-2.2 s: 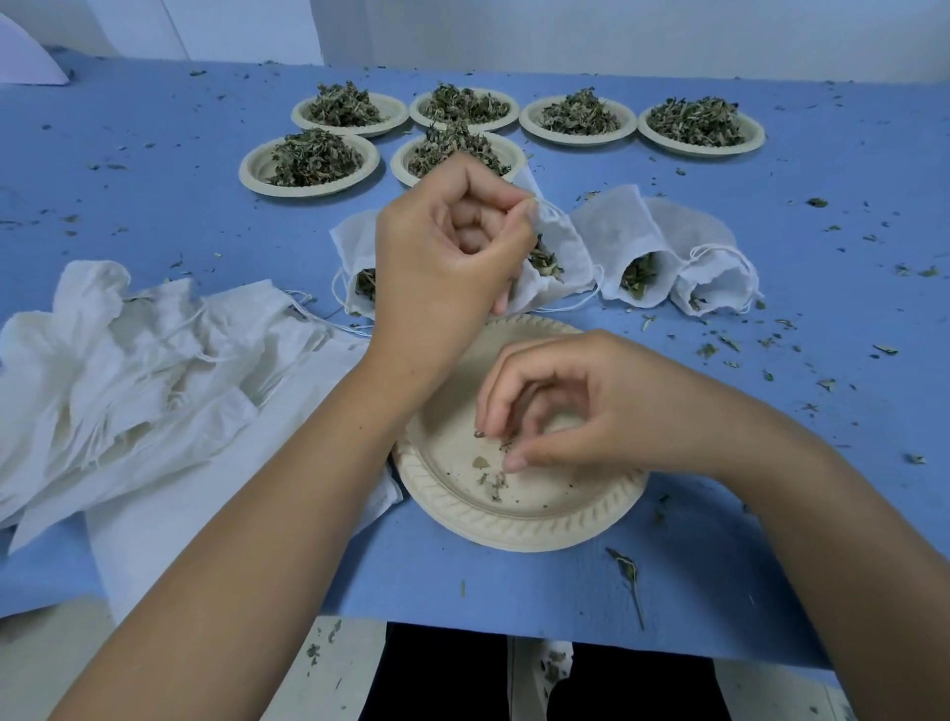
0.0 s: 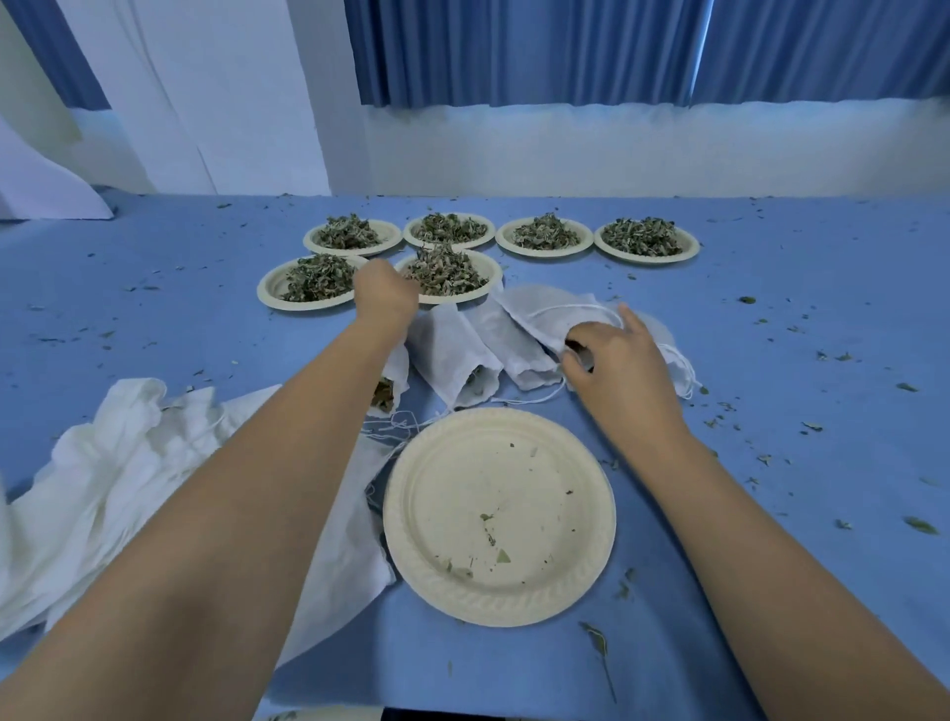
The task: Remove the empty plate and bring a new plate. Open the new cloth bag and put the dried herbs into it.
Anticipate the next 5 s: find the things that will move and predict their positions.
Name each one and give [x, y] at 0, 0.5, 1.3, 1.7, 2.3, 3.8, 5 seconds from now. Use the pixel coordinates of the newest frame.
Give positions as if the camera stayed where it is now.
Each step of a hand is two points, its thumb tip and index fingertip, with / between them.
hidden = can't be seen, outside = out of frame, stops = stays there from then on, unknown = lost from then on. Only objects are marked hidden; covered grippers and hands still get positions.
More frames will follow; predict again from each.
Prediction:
paper plate of dried herbs: [445, 277] [451, 269] [498, 386] [498, 480] [494, 511] stops
white drawstring cloth bag: hidden hidden hidden hidden [363, 439] [510, 342] [522, 350]
dried green herbs: [442, 271] [450, 262] [496, 374] [497, 474] [491, 499] stops
left hand: [404, 283]/[397, 288] [423, 283]/[422, 272] [410, 382]/[437, 369] [365, 423]/[380, 426] [353, 362]/[361, 362] [484, 317]/[500, 292] [496, 340]/[535, 321]
right hand: [577, 344]/[583, 362] [555, 326]/[564, 357] [573, 328]/[557, 359] [545, 407]/[516, 386] [525, 401]/[512, 396] [552, 341]/[577, 337] [561, 335]/[573, 340]

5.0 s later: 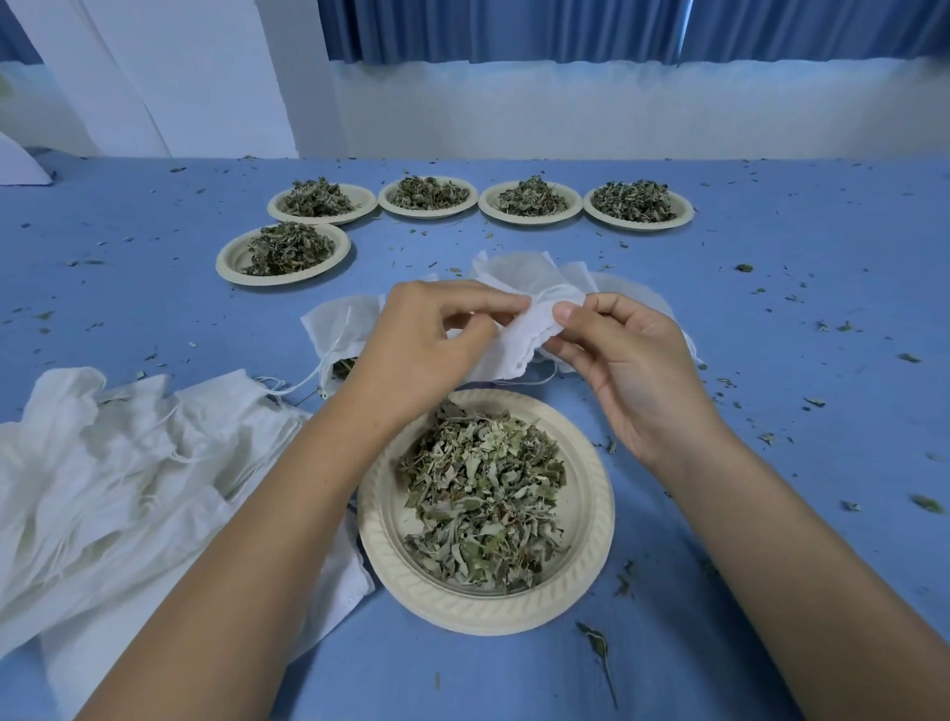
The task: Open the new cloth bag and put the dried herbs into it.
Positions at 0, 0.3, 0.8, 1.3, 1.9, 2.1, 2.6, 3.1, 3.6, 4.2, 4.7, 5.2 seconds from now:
white drawstring cloth bag: [512, 327] [506, 297] [437, 267] [460, 327] [456, 302] [449, 323] [460, 325] [460, 338] [469, 348] [470, 354] [472, 357] [417, 306]
dried green herbs: [482, 497] [482, 497] [482, 497] [486, 505] [487, 501] [478, 466] [475, 399] [502, 360] [504, 361] [488, 369] [478, 511] [478, 511]
left hand: [484, 317]/[527, 294] [534, 341]/[543, 306] [409, 241]/[424, 214] [482, 370]/[480, 380] [451, 301]/[461, 299] [452, 322]/[457, 329] [462, 324]/[464, 333] [464, 365]/[475, 355] [465, 335]/[458, 349] [465, 343]/[458, 356] [476, 340]/[467, 353] [390, 286]/[390, 299]
right hand: [556, 309]/[569, 315] [555, 306]/[550, 306] [458, 401]/[457, 375] [473, 500]/[436, 452] [473, 469]/[441, 457] [463, 432]/[438, 419] [482, 390]/[470, 362] [505, 350]/[493, 327] [489, 382]/[485, 327] [500, 375]/[500, 346] [479, 374]/[483, 417] [472, 447]/[491, 475]

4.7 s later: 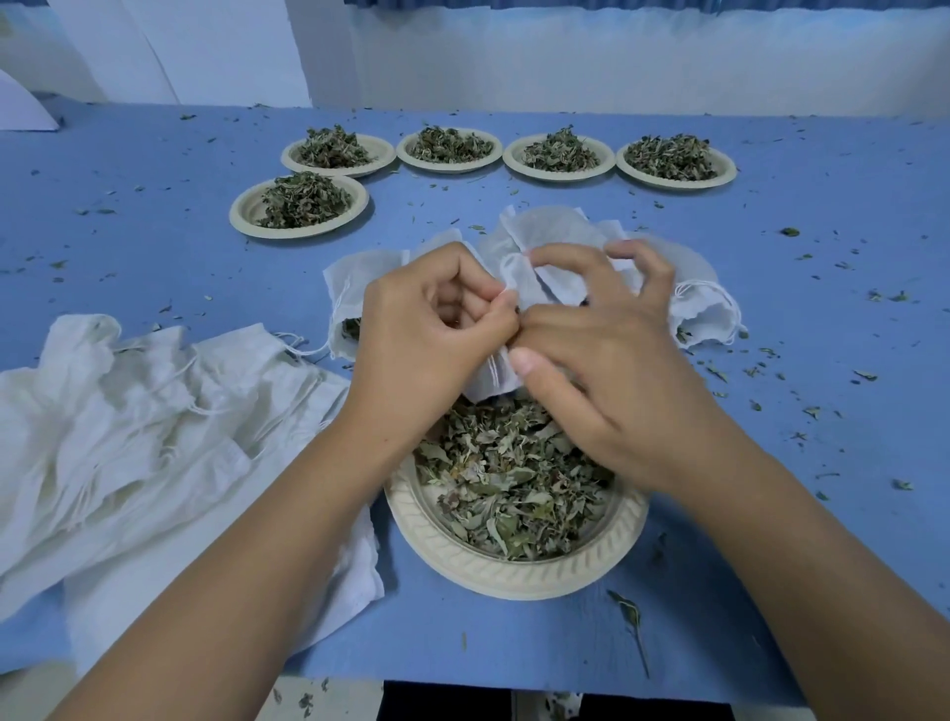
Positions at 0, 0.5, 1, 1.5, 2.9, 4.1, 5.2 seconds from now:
white drawstring cloth bag: [505, 315] [448, 255] [480, 308] [500, 333] [498, 335] [485, 320] [497, 313]
dried green herbs: [511, 476] [511, 476] [518, 421] [537, 332] [509, 474] [510, 448] [500, 464]
left hand: [509, 297]/[499, 311] [420, 233]/[420, 247] [476, 294]/[474, 306] [505, 312]/[495, 318] [500, 284]/[487, 299] [484, 295]/[476, 304] [483, 273]/[472, 288]
right hand: [516, 331]/[515, 379] [503, 410]/[521, 439] [520, 421]/[493, 403] [528, 325]/[549, 302] [549, 321]/[530, 329] [513, 481]/[497, 460] [530, 322]/[507, 318]

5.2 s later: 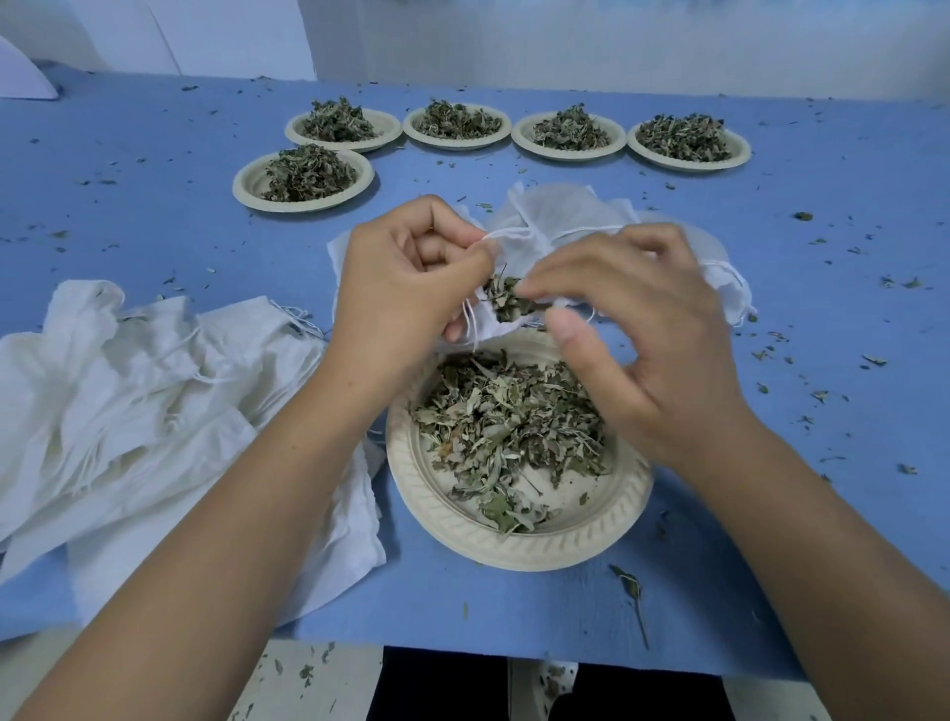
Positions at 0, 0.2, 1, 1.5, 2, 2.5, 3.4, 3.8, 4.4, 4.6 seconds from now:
white drawstring cloth bag: [505, 285] [505, 294] [510, 307] [486, 277] [492, 278] [499, 288] [511, 298] [511, 303] [497, 275] [497, 275]
dried green herbs: [509, 434] [509, 434] [509, 434] [493, 429] [512, 438] [565, 311] [516, 416] [516, 416] [477, 441] [488, 448]
left hand: [491, 245]/[481, 259] [506, 256]/[491, 269] [519, 265]/[507, 274] [463, 218]/[452, 240] [467, 225]/[456, 243] [482, 238]/[472, 253] [508, 252]/[490, 261] [511, 256]/[497, 266] [467, 227]/[456, 245] [470, 227]/[456, 245]
right hand: [540, 291]/[516, 289] [503, 332]/[495, 334] [500, 370]/[498, 358] [491, 432]/[501, 445] [515, 466]/[481, 463] [559, 324]/[559, 271] [578, 284]/[539, 304] [569, 307]/[537, 325] [451, 478]/[423, 418] [464, 474]/[435, 438]

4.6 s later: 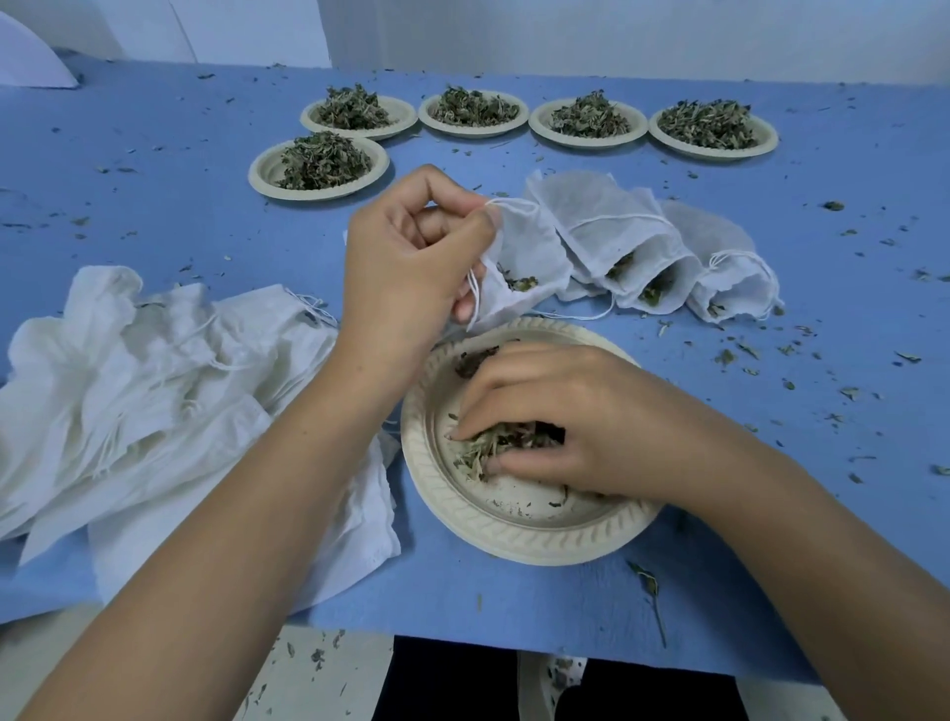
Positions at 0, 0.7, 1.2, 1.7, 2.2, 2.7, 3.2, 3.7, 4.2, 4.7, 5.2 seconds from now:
white drawstring cloth bag: [517, 263] [518, 281] [533, 295] [520, 296] [537, 301] [533, 283] [534, 298] [535, 289] [532, 285] [524, 286] [513, 255]
dried green herbs: [505, 442] [585, 269] [556, 287] [554, 423] stops
left hand: [489, 213]/[474, 231] [508, 235]/[502, 246] [530, 245]/[518, 262] [522, 234]/[509, 253] [551, 262]/[540, 275] [529, 238]/[518, 248] [544, 264]/[537, 273] [521, 245]/[509, 255] [515, 239]/[504, 251] [530, 242]/[523, 255] [483, 208]/[479, 224]
right hand: [480, 467]/[451, 430] [558, 286]/[578, 203] [546, 304]/[563, 279] [528, 332]/[531, 303] [548, 308]/[543, 316] [531, 322]/[524, 300] [497, 389]/[474, 347] [588, 386]/[590, 376] [634, 603]/[668, 612] [525, 289]/[534, 301] [564, 245]/[569, 278]

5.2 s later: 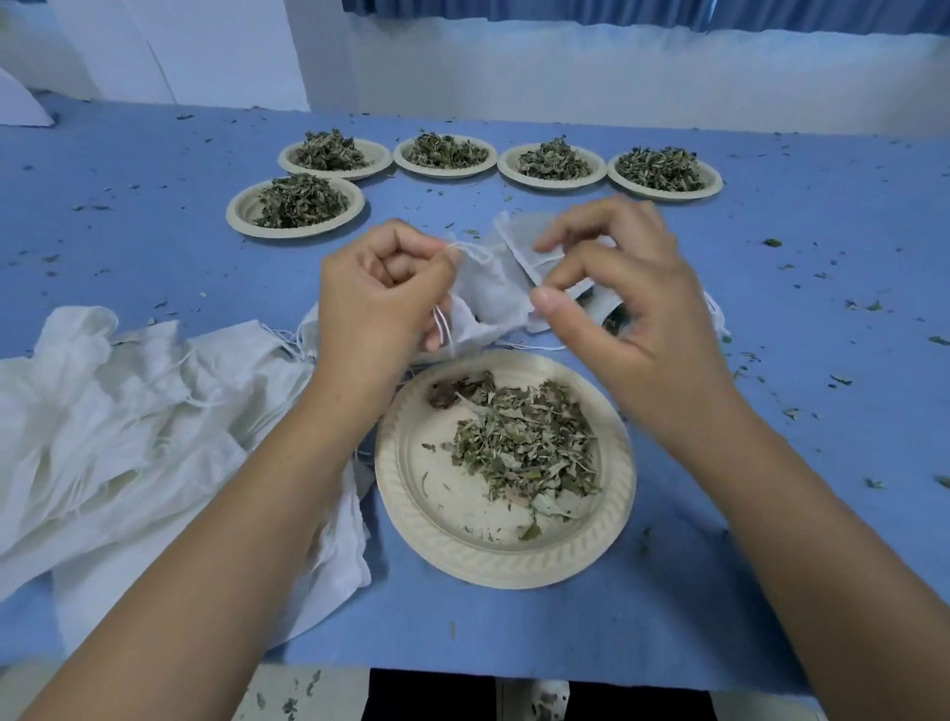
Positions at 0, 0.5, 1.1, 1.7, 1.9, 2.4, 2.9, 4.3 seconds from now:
white drawstring cloth bag: [479, 294] [485, 299] [479, 310] [488, 308] [493, 315] [492, 316] [490, 316] [481, 294]
dried green herbs: [524, 443] [489, 441] [509, 319] [497, 331] [497, 337] [510, 336] [527, 463] [491, 447]
left hand: [451, 251]/[447, 267] [460, 256]/[456, 274] [479, 282]/[482, 291] [475, 271]/[465, 286] [488, 285]/[482, 299] [481, 274]/[471, 290] [483, 270]/[472, 284] [449, 247]/[444, 263]
right hand: [522, 288]/[529, 316] [470, 452]/[435, 421] [512, 319]/[522, 290] [501, 351]/[498, 293] [507, 327]/[518, 301] [533, 306]/[504, 316] [479, 362]/[481, 339] [475, 462]/[445, 437]

